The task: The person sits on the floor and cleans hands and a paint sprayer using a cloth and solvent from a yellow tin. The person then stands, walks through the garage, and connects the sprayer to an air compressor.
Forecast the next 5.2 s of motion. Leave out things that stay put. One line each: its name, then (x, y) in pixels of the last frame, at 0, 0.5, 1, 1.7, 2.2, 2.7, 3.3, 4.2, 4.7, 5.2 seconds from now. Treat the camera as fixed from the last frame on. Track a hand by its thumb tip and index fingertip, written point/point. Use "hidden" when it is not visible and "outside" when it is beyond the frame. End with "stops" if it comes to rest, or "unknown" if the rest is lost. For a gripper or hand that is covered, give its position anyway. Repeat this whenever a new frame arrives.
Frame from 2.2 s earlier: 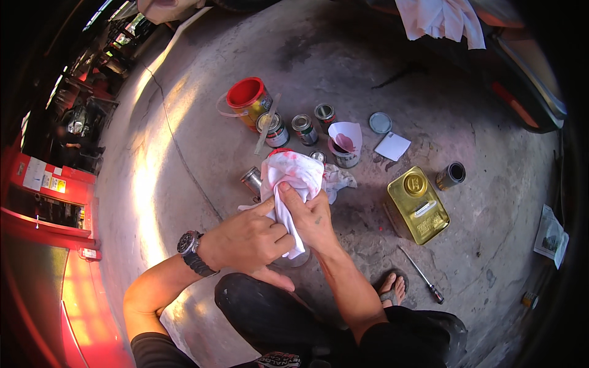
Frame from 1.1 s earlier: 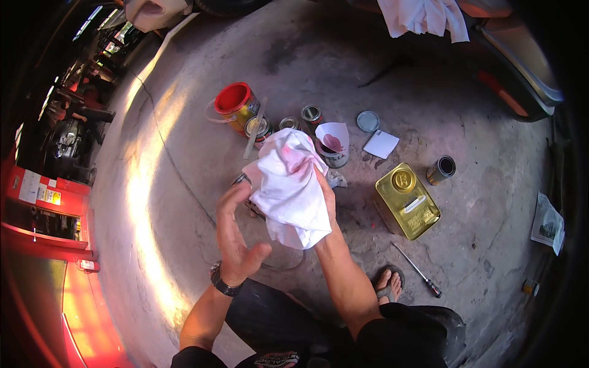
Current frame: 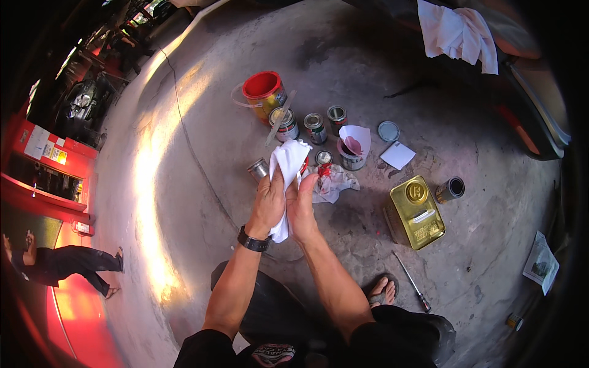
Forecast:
white cloth with pink stains: (286, 170) (303, 193) (299, 200) (281, 163) (305, 187) (310, 198) (294, 188) (260, 185) (290, 204) (311, 201)
left hand: (282, 171)/(294, 167) (311, 187)/(306, 176) (305, 191)/(300, 183) (292, 158)/(287, 149) (310, 201)/(305, 195) (318, 214)/(312, 209) (300, 189)/(300, 179) (242, 153)/(264, 157) (280, 164)/(296, 169) (307, 172)/(321, 177)
right hand: (319, 172)/(291, 150) (337, 165)/(293, 154) (339, 169)/(295, 158) (348, 167)/(291, 148) (341, 175)/(299, 163) (349, 171)/(305, 163) (330, 171)/(303, 155) (271, 213)/(254, 193) (307, 196)/(290, 185) (352, 184)/(325, 179)

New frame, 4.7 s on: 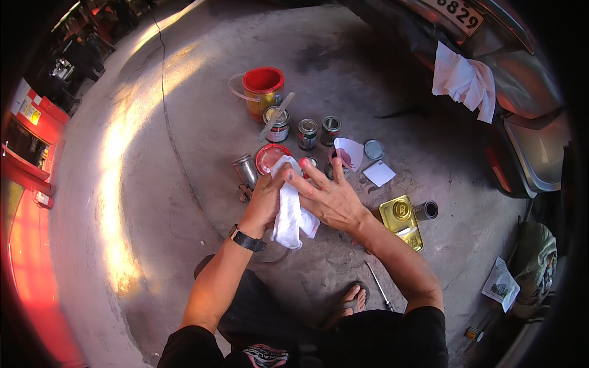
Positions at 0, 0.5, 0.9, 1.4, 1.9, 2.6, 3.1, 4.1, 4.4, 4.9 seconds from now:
white cloth with pink stains: (289, 204) (315, 205) (313, 207) (322, 201) (317, 202) (322, 191) (326, 204) (321, 223) (324, 212) (335, 201)
left hand: (287, 163)/(300, 171) (318, 176)/(326, 183) (307, 164)/(324, 176) (330, 184)/(332, 186) (313, 171)/(329, 181) (315, 176)/(331, 181) (333, 200)/(334, 201) (330, 188)/(334, 196) (330, 197)/(336, 202) (336, 216)/(337, 209)
right hand: (307, 199)/(293, 186) (351, 194)/(329, 186) (357, 197)/(327, 191) (345, 221)/(337, 206) (355, 218)/(340, 201) (341, 246)/(348, 228) (331, 267)/(355, 243) (331, 268)/(349, 234) (337, 275)/(357, 244) (327, 289)/(352, 261)

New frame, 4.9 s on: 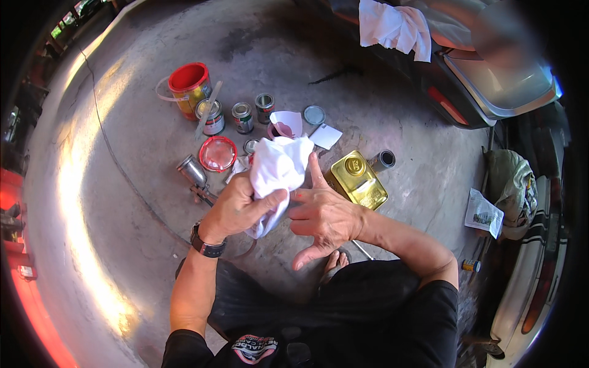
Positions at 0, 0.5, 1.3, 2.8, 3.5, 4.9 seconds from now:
white cloth with pink stains: (278, 175) (286, 195) (279, 199) (286, 201) (279, 194) (273, 197)
left hand: (282, 190)/(283, 183) (300, 189)/(299, 193) (284, 175)/(287, 182) (293, 175)/(291, 188) (282, 177)/(282, 168) (278, 169)/(279, 189)
right hand: (298, 266)/(316, 230) (299, 269)/(308, 232) (304, 278)/(315, 240) (302, 279)/(314, 242) (307, 195)/(294, 173) (315, 246)/(306, 249)

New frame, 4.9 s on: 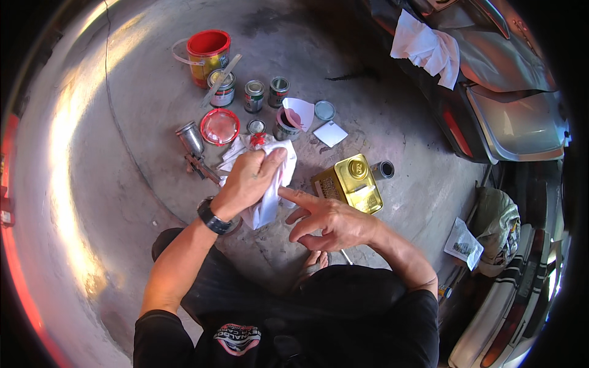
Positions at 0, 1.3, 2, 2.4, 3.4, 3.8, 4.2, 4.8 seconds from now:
white cloth with pink stains: (273, 182) (312, 187) (282, 177) (306, 195) (381, 230) (391, 232) (382, 226) (384, 242)
yellow rectangular solvent tin: (353, 185) (353, 185) (353, 185) (353, 185) (353, 185) (339, 185) (369, 207) (396, 216)
left hand: (286, 154)/(280, 175) (314, 188)/(295, 195) (254, 133)/(284, 138) (295, 178)/(301, 181) (383, 235)/(383, 223) (329, 168)/(327, 152) (354, 186)/(353, 180) (383, 201)/(383, 197)
right hand: (307, 240)/(298, 242) (311, 251)/(284, 245) (305, 177)/(313, 154) (332, 176)/(338, 168) (389, 241)/(390, 229) (386, 226)/(384, 219) (392, 230)/(381, 224) (396, 247)/(388, 236)

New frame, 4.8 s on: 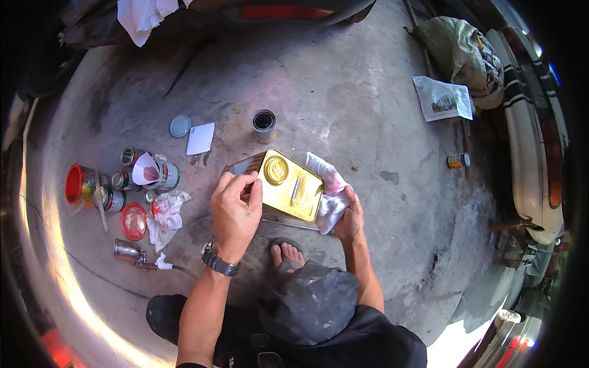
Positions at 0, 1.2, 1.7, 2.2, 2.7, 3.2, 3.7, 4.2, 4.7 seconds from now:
white cloth with pink stains: (330, 191) (333, 186) (322, 181) (240, 201) (149, 235) (155, 227) (161, 243) (172, 247) (175, 250)
yellow rectangular solvent tin: (283, 186) (291, 186) (268, 193) (195, 206) stops
left hand: (256, 182)/(254, 177) (267, 179)/(264, 175) (238, 179)/(235, 176) (185, 178)/(187, 173) (126, 230)/(138, 211) (134, 232)/(143, 213) (148, 238)/(155, 227) (158, 233)/(169, 228) (168, 244)/(175, 235)
right hand: (348, 188)/(331, 181) (333, 191)/(330, 186) (320, 188)/(316, 189) (268, 177)/(253, 172) (146, 223)/(135, 195) (176, 252)/(146, 234) (186, 272)/(198, 243) (212, 272)/(198, 238) (215, 272)/(218, 235)

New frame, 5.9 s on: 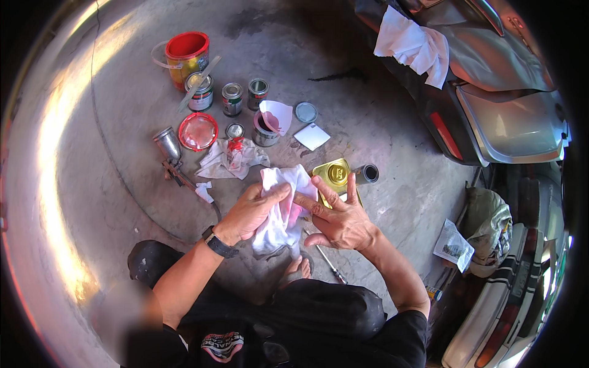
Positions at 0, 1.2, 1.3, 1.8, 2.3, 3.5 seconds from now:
white cloth with pink stains: (282, 208) (285, 212) (285, 209) (283, 213) (284, 203) (292, 191)
left hand: (287, 188)/(294, 189) (295, 183)/(300, 189) (297, 182)/(300, 191) (291, 185)/(297, 188) (294, 194)/(297, 185) (291, 185)/(299, 174)
right hand: (306, 247)/(319, 219) (304, 239)/(311, 206) (308, 239)/(316, 208) (304, 237)/(304, 207) (304, 239)/(300, 207) (306, 266)/(320, 241)

